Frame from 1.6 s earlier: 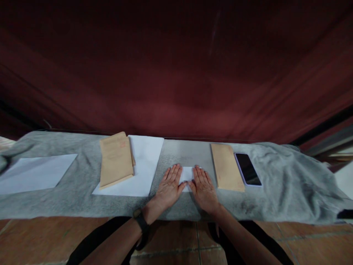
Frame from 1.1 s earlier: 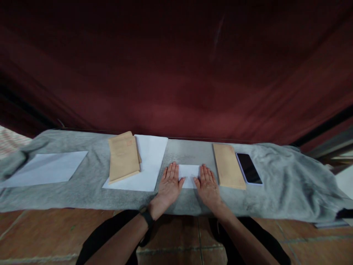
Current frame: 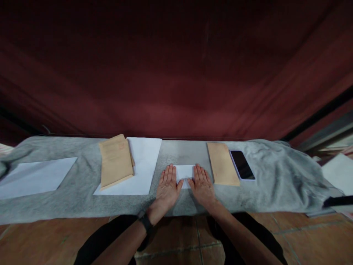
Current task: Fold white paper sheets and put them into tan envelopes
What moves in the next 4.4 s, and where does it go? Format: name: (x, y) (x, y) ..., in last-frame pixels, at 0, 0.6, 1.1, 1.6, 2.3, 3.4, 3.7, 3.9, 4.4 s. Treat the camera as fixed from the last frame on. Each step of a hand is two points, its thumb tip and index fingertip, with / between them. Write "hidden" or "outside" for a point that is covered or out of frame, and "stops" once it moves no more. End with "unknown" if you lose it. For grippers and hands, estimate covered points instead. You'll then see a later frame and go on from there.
left hand: (181, 182)/(175, 167) (181, 182)/(183, 170) (184, 179)/(176, 166) (191, 190)/(190, 174) (193, 207)/(196, 189) (180, 178)/(174, 165) (183, 180)/(183, 167) (183, 180)/(181, 167) (181, 178)/(176, 165)
right hand: (190, 180)/(195, 167) (181, 179)/(183, 168) (192, 175)/(193, 164) (191, 177)/(192, 165) (194, 183)/(191, 170) (194, 179)/(198, 166) (188, 182)/(189, 168) (189, 182)/(190, 169) (195, 175)/(194, 166)

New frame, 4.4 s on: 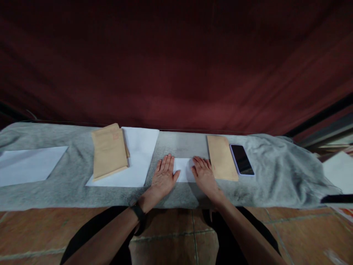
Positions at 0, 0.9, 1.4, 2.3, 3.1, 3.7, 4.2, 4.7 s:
folded white paper: (183, 170) (183, 170) (183, 170) (182, 170) (182, 163) stops
left hand: (178, 171)/(173, 158) (188, 179)/(187, 165) (185, 177)/(185, 163) (179, 178)/(178, 162) (169, 166)/(174, 164) (171, 162)/(167, 146) (169, 164)/(171, 155) (177, 170)/(173, 157)
right hand: (192, 168)/(191, 159) (196, 160)/(192, 159) (191, 163)/(189, 156) (188, 174)/(191, 161) (201, 171)/(191, 162) (195, 165)/(196, 156) (192, 166)/(191, 160) (184, 173)/(188, 160)

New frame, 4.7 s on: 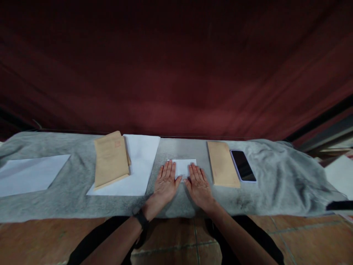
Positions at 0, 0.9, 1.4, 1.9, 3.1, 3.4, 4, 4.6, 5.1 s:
folded white paper: (182, 170) (181, 171) (186, 157) (189, 175) (187, 176) (187, 178) (187, 185) (176, 191) (177, 192)
left hand: (179, 177)/(174, 164) (175, 166)/(176, 158) (176, 159)/(179, 159) (180, 184)/(185, 185) (182, 182)/(185, 169) (180, 180)/(178, 167) (179, 180)/(176, 167) (188, 189)/(190, 177) (187, 189)/(188, 176)
right hand: (186, 180)/(189, 167) (189, 178)/(194, 166) (199, 168)/(201, 159) (200, 170)/(198, 161) (185, 182)/(185, 170) (191, 180)/(196, 168) (192, 178)/(199, 167) (190, 185)/(191, 172) (190, 184)/(191, 172)

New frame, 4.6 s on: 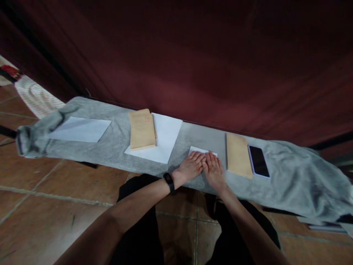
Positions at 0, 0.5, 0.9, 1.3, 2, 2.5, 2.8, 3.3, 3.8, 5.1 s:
folded white paper: (203, 158) (205, 158) (216, 156) (221, 154) (216, 155) stops
tan envelope: (142, 130) (142, 130) (142, 130) (142, 130) (142, 127) (137, 132) (171, 128) (188, 137) (200, 138) (201, 150)
left hand: (203, 167)/(206, 159) (202, 167)/(204, 158) (194, 159)/(193, 149) (195, 154)/(194, 147) (149, 134)/(133, 129) (135, 133)/(139, 134) (177, 137)/(176, 132) (194, 143)/(190, 139) (203, 151)/(201, 157) (201, 163)/(209, 146)
right hand: (205, 165)/(206, 155) (205, 165)/(206, 155) (204, 163)/(209, 153) (205, 162)/(210, 153) (206, 163)/(204, 154) (206, 162)/(204, 154) (200, 155)/(201, 147) (207, 149)/(204, 148) (216, 149)/(211, 147) (219, 150)/(217, 147)

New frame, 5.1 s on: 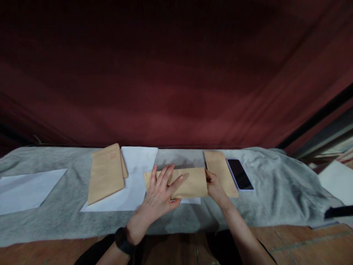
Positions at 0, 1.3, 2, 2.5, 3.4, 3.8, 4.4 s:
folded white paper: (188, 200) (188, 200) (188, 200) (182, 192) (191, 174) (199, 167) (193, 177)
tan envelope: (176, 183) (178, 191) (154, 178) (145, 182) (150, 181) (155, 179) (162, 179)
left hand: (180, 198)/(184, 176) (180, 206)/(187, 181) (151, 190)/(153, 164) (141, 195)/(144, 168) (148, 194)/(150, 166) (152, 192)/(154, 166) (158, 191)/(160, 166)
right hand: (194, 180)/(192, 175) (196, 190)/(193, 188) (200, 178)/(200, 178) (194, 190)/(197, 185) (203, 172)/(203, 175) (208, 168)/(207, 168) (199, 174)/(199, 178)

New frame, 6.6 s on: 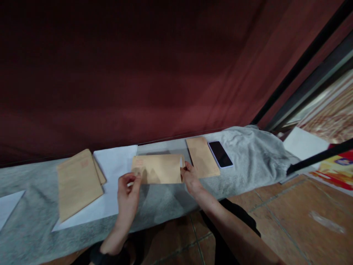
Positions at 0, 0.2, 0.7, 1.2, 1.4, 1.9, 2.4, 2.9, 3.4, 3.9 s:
left hand: (140, 176)/(135, 175) (157, 181)/(157, 183) (156, 177)/(153, 171) (155, 179)/(155, 169) (154, 176)/(155, 166) (172, 163)/(173, 153) (173, 185)/(175, 172) (172, 201)/(178, 190) (171, 201)/(177, 191) (165, 199)/(173, 192)
right hand: (176, 166)/(177, 167) (175, 166)/(177, 166) (175, 179)/(172, 175) (174, 181)/(167, 174) (172, 184)/(165, 175) (173, 184)/(166, 177) (177, 177)/(172, 180) (166, 172)/(164, 162) (165, 171)/(165, 160) (170, 181)/(167, 171)

